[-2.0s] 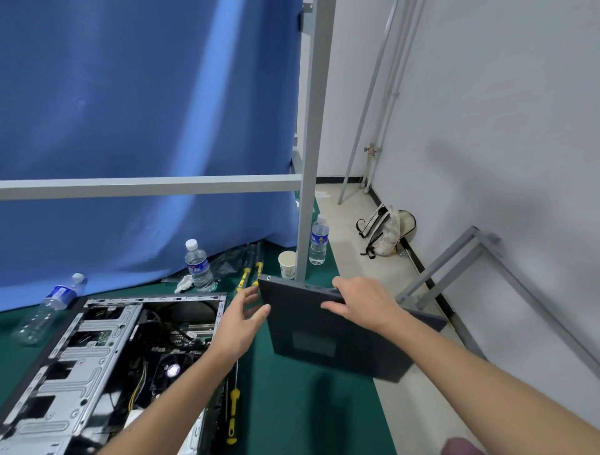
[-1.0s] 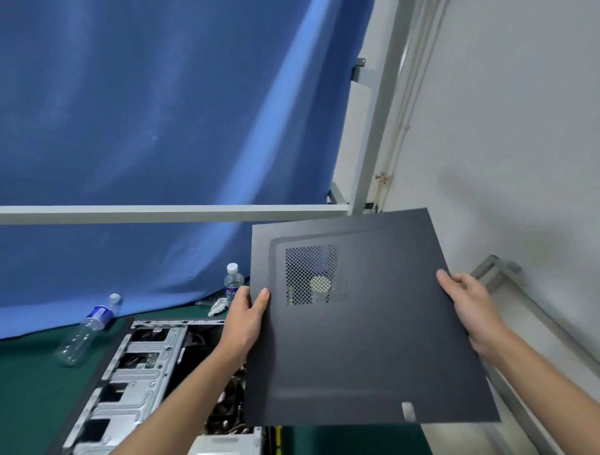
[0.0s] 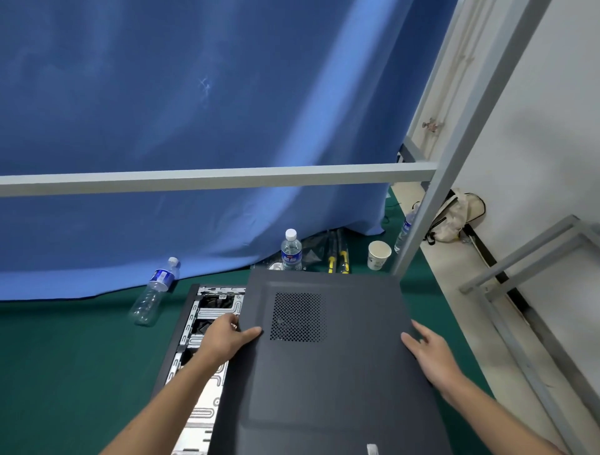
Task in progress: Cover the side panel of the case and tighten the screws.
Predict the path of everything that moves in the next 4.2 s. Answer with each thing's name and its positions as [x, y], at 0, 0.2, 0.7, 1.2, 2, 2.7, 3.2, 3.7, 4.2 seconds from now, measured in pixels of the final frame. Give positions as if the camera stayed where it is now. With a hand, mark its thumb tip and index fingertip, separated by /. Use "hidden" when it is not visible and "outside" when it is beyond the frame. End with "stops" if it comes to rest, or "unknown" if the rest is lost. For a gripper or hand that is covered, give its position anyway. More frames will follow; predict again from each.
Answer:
dark gray computer side panel: [330, 361] [318, 365] [292, 361] [281, 368] [264, 366] [280, 366] [281, 365] [276, 366] [271, 365]
left hand: [260, 328]/[241, 334] [256, 342]/[232, 342] [241, 340]/[218, 337] [230, 347]/[208, 345] [214, 345]/[190, 349] [228, 343]/[205, 339] [228, 349]/[204, 350] [221, 351]/[195, 361] [215, 350]/[189, 363]
right hand: [402, 334]/[410, 320] [387, 339]/[393, 323] [360, 340]/[369, 324] [350, 347]/[361, 331] [333, 349]/[343, 330] [348, 350]/[359, 332] [349, 349]/[358, 331] [343, 350]/[353, 332] [336, 348]/[347, 330]

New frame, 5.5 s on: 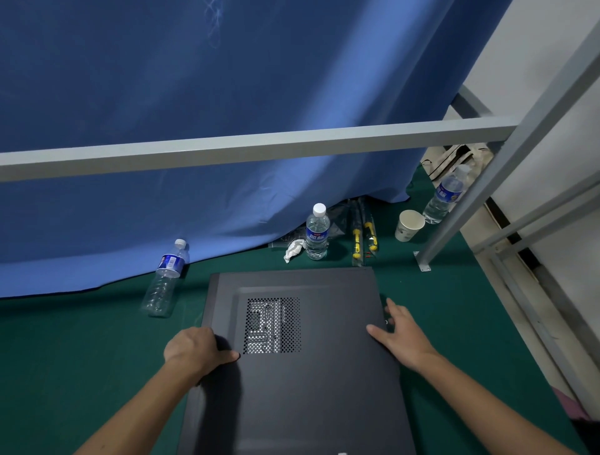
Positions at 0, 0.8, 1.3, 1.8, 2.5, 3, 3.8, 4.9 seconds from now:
yellow and green screwdriver: hidden hidden hidden hidden hidden [403, 407] [403, 407] [408, 316]
left hand: [238, 350]/[205, 344] [240, 308]/[208, 311] [241, 366]/[206, 364] [244, 389]/[203, 379] [239, 421]/[198, 400] [244, 370]/[201, 365] [245, 334]/[199, 330] [359, 327]/[340, 300]
right hand: [368, 327]/[385, 299] [357, 301]/[374, 285] [369, 376]/[388, 359] [382, 383]/[394, 364] [375, 399]/[398, 365] [358, 355]/[382, 333] [364, 304]/[372, 285] [392, 333]/[395, 333]

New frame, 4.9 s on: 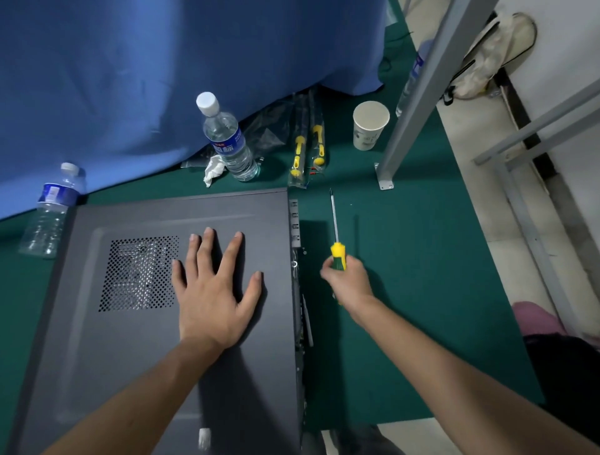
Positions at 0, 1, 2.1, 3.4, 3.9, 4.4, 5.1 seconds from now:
yellow and green screwdriver: [338, 251] [317, 244] [387, 378] [449, 435] [429, 430] [418, 375] [404, 377]
small dark screw: hidden hidden [349, 386] [347, 415] [320, 382] [316, 338] [307, 346]
left hand: [254, 272]/[236, 236] [253, 273]/[235, 235] [354, 394]/[355, 378] [346, 422]/[347, 411] [311, 387]/[315, 386] [309, 335]/[311, 336] [301, 342]/[304, 345]
right hand: [322, 271]/[326, 271] [316, 255]/[320, 266] [355, 377]/[346, 388] [440, 425]/[464, 428] [438, 426]/[436, 399] [434, 349]/[431, 337] [421, 355]/[417, 341]

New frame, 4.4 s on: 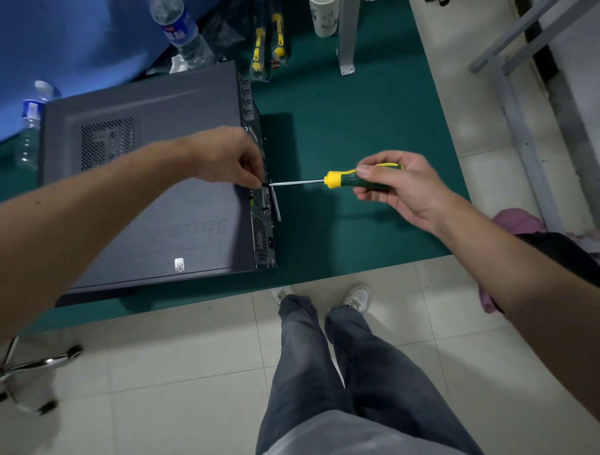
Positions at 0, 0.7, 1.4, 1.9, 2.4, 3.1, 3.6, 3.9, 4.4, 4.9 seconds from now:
yellow and green screwdriver: [334, 179] [326, 189] [324, 203] [325, 197] stops
small dark screw: [265, 185] [260, 195] [259, 204] stops
left hand: [260, 184]/[260, 182] [254, 192]/[256, 193] [252, 197]/[257, 199] [229, 194]/[226, 168] stops
right hand: [358, 171]/[360, 169] [349, 181]/[351, 177] [340, 197]/[343, 195] [340, 182]/[346, 187] [344, 177]/[352, 179] [348, 179]/[354, 185] [351, 179]/[355, 179] [350, 176]/[353, 187] [347, 168]/[355, 180] [347, 170]/[352, 188]

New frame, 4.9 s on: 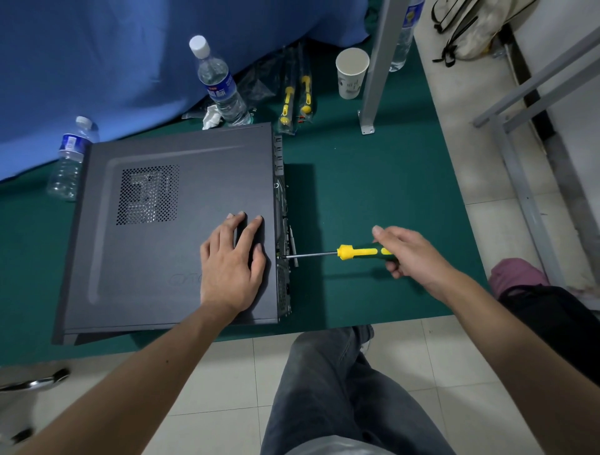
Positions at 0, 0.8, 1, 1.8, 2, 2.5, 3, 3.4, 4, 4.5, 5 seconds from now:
yellow and green screwdriver: [345, 252] [346, 254] [346, 253] [345, 254] [345, 254] [346, 255] [345, 255] [346, 257] [345, 256] [350, 210] [302, 175]
left hand: [256, 246]/[254, 220] [257, 246]/[254, 221] [257, 246]/[254, 221] [256, 246]/[253, 220] [257, 246]/[254, 221] [257, 247]/[254, 221] [257, 247]/[254, 221] [256, 246]/[254, 221] [257, 246]/[255, 221] [256, 213]/[252, 199] [246, 164]/[238, 141]
right hand: [371, 232]/[374, 248] [373, 238]/[374, 249] [375, 232]/[380, 246] [373, 239]/[374, 247] [374, 232]/[376, 252] [374, 245]/[377, 245] [375, 238]/[376, 250] [372, 242]/[372, 256] [369, 248]/[372, 251] [360, 231]/[356, 233] [297, 192]/[296, 190]

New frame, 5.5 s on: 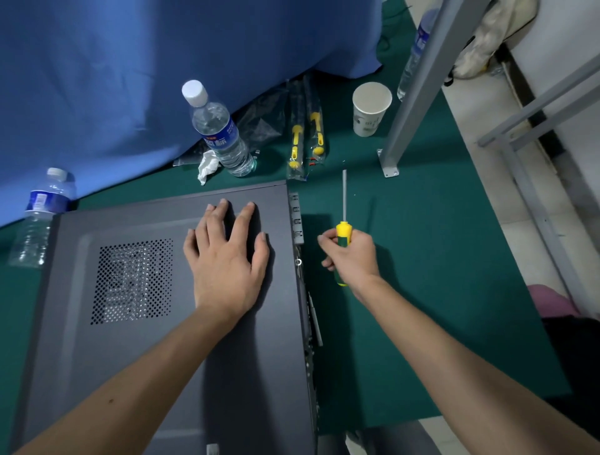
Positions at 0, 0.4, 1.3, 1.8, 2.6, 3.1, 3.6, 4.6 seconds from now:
yellow and green screwdriver: [344, 231] [377, 230] [421, 251] [406, 251] [391, 184] [373, 194] [368, 195] [364, 196]
small dark screw: hidden [342, 249] [346, 231] [332, 244] [314, 181] [302, 196] [302, 198] [298, 198]
left hand: [257, 234]/[247, 209] [344, 255]/[348, 242] [346, 239]/[343, 225] [328, 243]/[328, 237] [308, 185]/[314, 179] [297, 198]/[302, 197] [293, 198]/[299, 197] [284, 192]/[279, 176]
right hand: [321, 239]/[325, 240] [339, 251]/[347, 248] [412, 252]/[442, 263] [419, 262]/[424, 257] [420, 181]/[416, 175] [397, 189]/[396, 184] [391, 198]/[390, 186] [393, 185]/[397, 186]

